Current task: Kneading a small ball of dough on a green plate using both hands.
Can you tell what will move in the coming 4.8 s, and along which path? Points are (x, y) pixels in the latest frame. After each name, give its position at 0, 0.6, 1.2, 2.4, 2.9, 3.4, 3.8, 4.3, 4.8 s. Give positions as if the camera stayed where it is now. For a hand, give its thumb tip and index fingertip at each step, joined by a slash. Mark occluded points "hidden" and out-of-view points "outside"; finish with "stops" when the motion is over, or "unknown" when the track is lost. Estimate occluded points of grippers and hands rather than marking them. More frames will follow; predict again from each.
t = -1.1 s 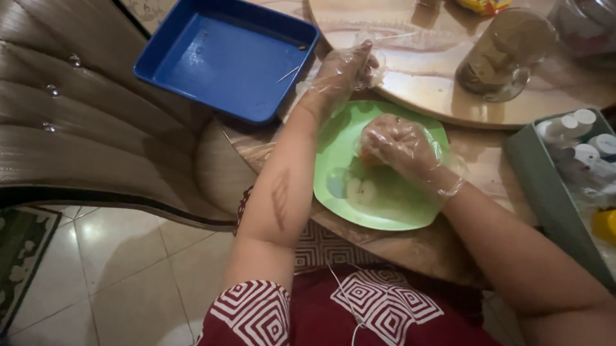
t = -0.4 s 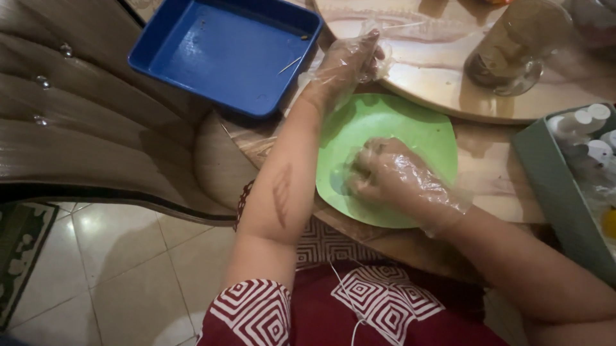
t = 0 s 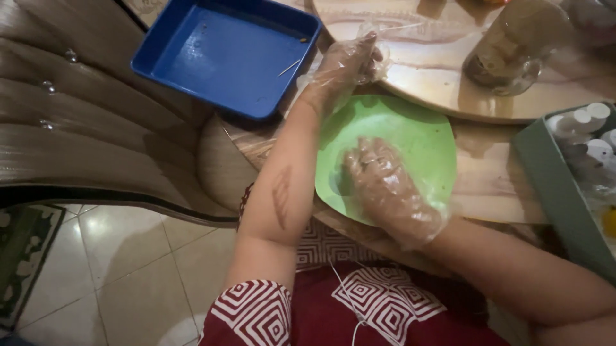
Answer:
small orange-brown dough ball: hidden hidden (375, 140) hidden (382, 130) (386, 142) (384, 142) (381, 142) (377, 142)
left hand: (374, 36)/(380, 63) (372, 36)/(378, 62) (368, 34)/(378, 64) (411, 130)/(404, 134) (391, 106)/(391, 116) (393, 133)/(391, 104) (417, 124)/(406, 137) (414, 113)/(408, 132) (385, 119)/(385, 125)
right hand: (355, 183)/(346, 151) (366, 143)/(374, 157) (378, 117)/(365, 127) (443, 79)/(413, 82) (446, 103)/(430, 82) (443, 78)/(407, 78) (423, 83)/(407, 79) (446, 80)/(413, 79) (430, 78)/(411, 82)

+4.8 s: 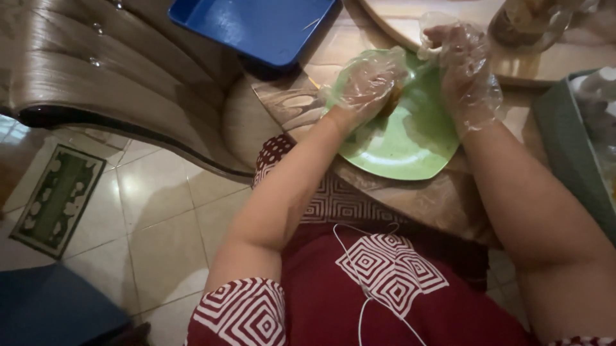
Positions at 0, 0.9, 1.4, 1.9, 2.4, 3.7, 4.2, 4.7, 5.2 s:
small orange-brown dough ball: (391, 100) (386, 110) (383, 115) (393, 103) (398, 98) hidden hidden hidden hidden
left hand: (399, 75)/(400, 82) (331, 90)/(356, 88) (365, 85)/(364, 73) (357, 97)/(371, 82) (358, 91)/(367, 77) (381, 110)/(371, 95) (380, 108)/(372, 96) (383, 108)/(372, 96) (377, 100)/(374, 92)
right hand: (449, 32)/(430, 37) (361, 121)/(357, 109) (370, 109)/(390, 104) (389, 86)/(381, 95) (415, 46)/(402, 57) (374, 99)/(389, 102) stops

